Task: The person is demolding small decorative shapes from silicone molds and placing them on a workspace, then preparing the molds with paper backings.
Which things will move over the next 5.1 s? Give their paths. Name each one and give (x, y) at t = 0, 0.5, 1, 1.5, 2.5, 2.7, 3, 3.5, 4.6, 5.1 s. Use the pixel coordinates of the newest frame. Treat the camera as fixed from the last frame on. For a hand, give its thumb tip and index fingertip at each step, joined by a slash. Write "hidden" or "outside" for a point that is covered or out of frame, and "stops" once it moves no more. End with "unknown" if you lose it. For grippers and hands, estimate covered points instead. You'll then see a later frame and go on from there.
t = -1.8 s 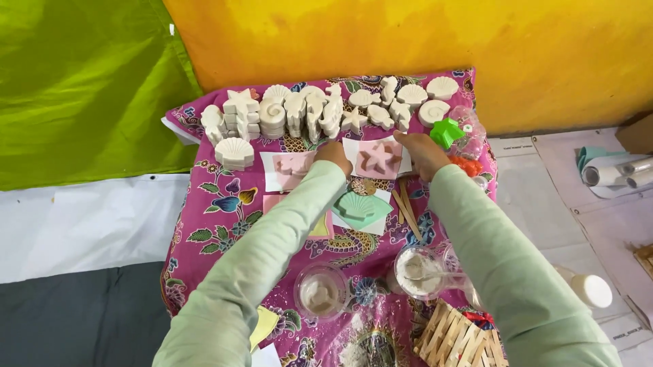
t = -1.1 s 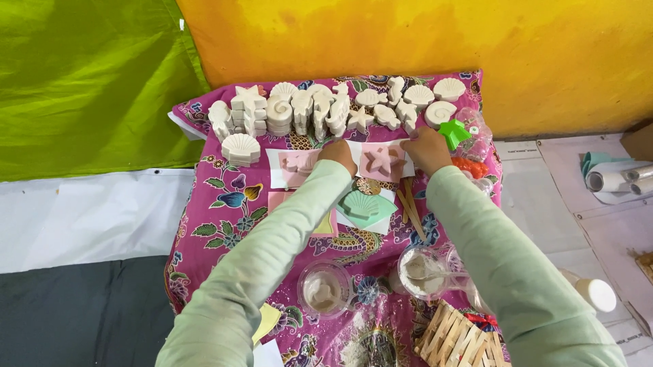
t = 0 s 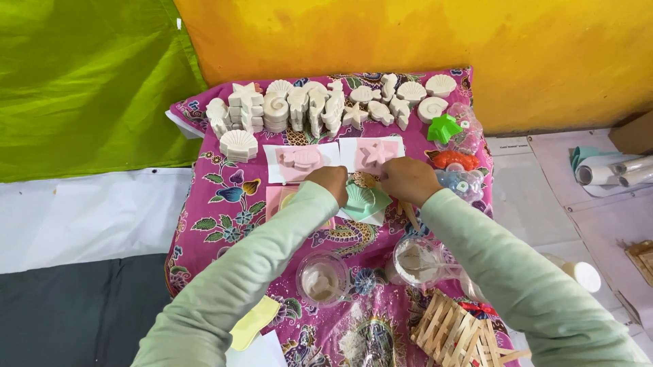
left hand: (339, 191)/(339, 184) (339, 191)/(339, 180) (329, 207)/(328, 190) (346, 203)/(344, 187) (343, 205)/(338, 189) (337, 209)/(335, 189) (340, 224)/(339, 201) (325, 244)/(325, 218) unknown
right hand: (388, 181)/(386, 182) (384, 167)/(379, 142) (383, 173)/(383, 167) (387, 187)/(392, 188) (403, 173)/(408, 171) (416, 162)/(418, 165) (409, 158)/(413, 164) (406, 162)/(418, 163) (419, 165)/(423, 148) (406, 171)/(386, 156)

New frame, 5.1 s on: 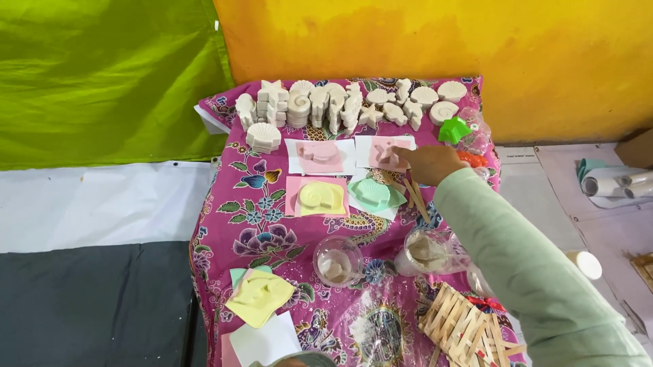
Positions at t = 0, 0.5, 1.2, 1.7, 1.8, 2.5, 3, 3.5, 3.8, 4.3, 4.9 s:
clear plastic mixing cup with plaster residue: (338, 262) (338, 262) (338, 262) (338, 262) (338, 262) (338, 262) (338, 262) (342, 260) (358, 297) (364, 311) (376, 301)
clear plastic spoon: hidden hidden hidden hidden hidden (469, 264) (469, 264) (467, 262) (458, 262) (448, 270) (449, 269)
right hand: (418, 163)/(398, 150) (414, 160)/(400, 144) (452, 328)/(480, 357) outside outside outside outside (486, 278)/(498, 266) (477, 256)/(475, 251) (465, 269)/(458, 267) (481, 267)/(469, 267)

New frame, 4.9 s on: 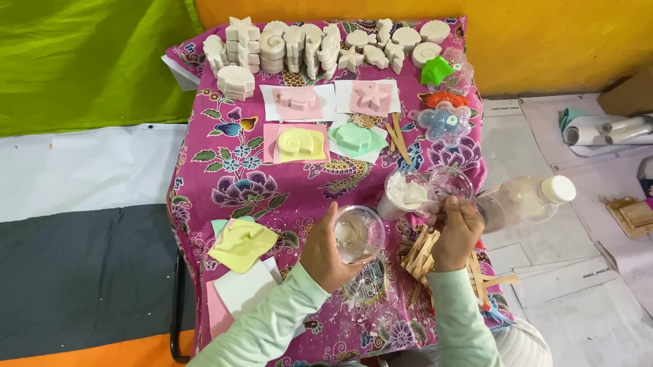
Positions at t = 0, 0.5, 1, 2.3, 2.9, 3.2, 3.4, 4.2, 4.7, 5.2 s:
clear plastic mixing cup with plaster residue: (356, 233) (363, 231) (370, 229) stops
clear plastic spoon: (425, 202) (426, 202) (431, 202) hidden hidden hidden hidden (385, 244) stops
left hand: (376, 252)/(337, 204) (383, 250)/(347, 200) (393, 251)/(351, 194) (327, 229)/(304, 197) (322, 303)/(325, 255) (316, 314)/(320, 255) (314, 318)/(316, 255) outside/(323, 312) (320, 308)/(324, 260) (326, 316)/(323, 262)
right hand: (456, 198)/(445, 200) (471, 203)/(459, 204) (484, 207)/(470, 207) (454, 123)/(388, 118) (365, 341)/(353, 288) (357, 342)/(347, 291) (372, 354)/(359, 304) (390, 210)/(382, 195) (378, 142)/(382, 130) (379, 133)/(379, 132)

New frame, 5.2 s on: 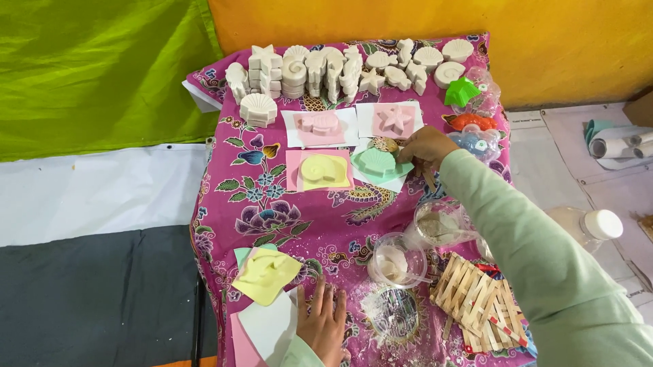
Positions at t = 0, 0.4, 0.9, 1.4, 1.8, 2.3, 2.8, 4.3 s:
mint green shell silicone mold with tag: (381, 164) (384, 163) (390, 161) (411, 162) (424, 154) (422, 172) (415, 199) (306, 339)
white square paper backing with plaster stain: (380, 168) (383, 168) (391, 166) (413, 166) (423, 160) (421, 177) (415, 202) (300, 335)
left hand: (347, 352)/(344, 293) (347, 351)/(343, 294) (348, 347)/(338, 293) (346, 314)/(335, 273) (347, 231)/(321, 191) (342, 210)/(321, 171) (335, 203)/(315, 173) (282, 348)/(283, 329)
right hand: (402, 158)/(402, 156) (398, 146)/(398, 150) (400, 156)/(405, 145) (427, 148)/(425, 146) (435, 143)/(445, 123) (437, 161)/(445, 139) (427, 189)/(432, 159) (375, 288)/(406, 252)

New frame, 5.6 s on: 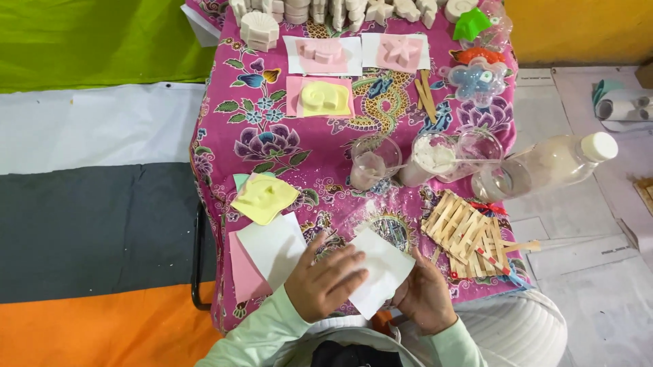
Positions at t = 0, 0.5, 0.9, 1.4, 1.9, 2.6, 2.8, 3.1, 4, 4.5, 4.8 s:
mint green shell silicone mold with tag: hidden (370, 256) (370, 252) (366, 264) (369, 266) (364, 269) (364, 268) (343, 251) (353, 252) (355, 260) (354, 259)
white square paper backing with plaster stain: (375, 271) (372, 250) (363, 233) (365, 236) (409, 212) (401, 223) (400, 224) (399, 225) (425, 232) (411, 228) (407, 228)
left hand: (356, 280)/(366, 270) (357, 278)/(341, 221) (342, 254)/(348, 240) (347, 259)/(355, 240) (342, 273)/(363, 240) (333, 280)/(360, 237) (333, 282)/(359, 238) (312, 262)/(332, 237) (326, 264)/(337, 241) (329, 275)/(347, 231) (323, 270)/(340, 241)
right hand: (419, 253)/(395, 256) (413, 266)/(401, 248) (403, 269)/(392, 245) (393, 273)/(389, 254) (443, 234)/(434, 236) (435, 238)/(427, 237) (433, 239)/(426, 236) (432, 240)/(425, 239) (439, 245)/(428, 234) (441, 245)/(437, 243) (437, 248)/(426, 252)

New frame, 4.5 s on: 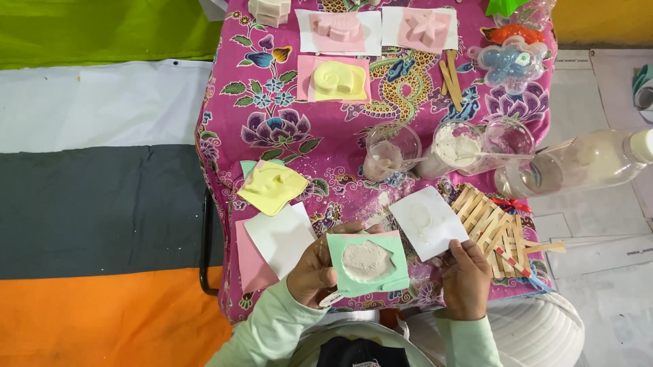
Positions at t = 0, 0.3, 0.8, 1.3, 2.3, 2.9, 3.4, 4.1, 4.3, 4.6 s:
mint green shell silicone mold with tag: (367, 262) (366, 260) (378, 258) (381, 252) (383, 255) (383, 257) (383, 258) (385, 262) (384, 262) (380, 271)
left hand: (338, 278)/(359, 228) (331, 272)/(351, 239) (346, 261)/(361, 237) (349, 254)/(356, 236) (355, 263)/(353, 259) (355, 264)/(353, 262) (352, 262)/(350, 264) (354, 266)/(352, 265) (352, 267)/(353, 259) (351, 252)/(346, 255)
right hand: (458, 243)/(454, 240) (455, 247)/(442, 249) (432, 280)/(424, 260) (415, 274)/(411, 258) (412, 272)/(408, 267) (413, 274)/(408, 269) (412, 274)/(408, 269) (414, 279)/(411, 272) (414, 283)/(412, 275) (412, 285)/(410, 277)

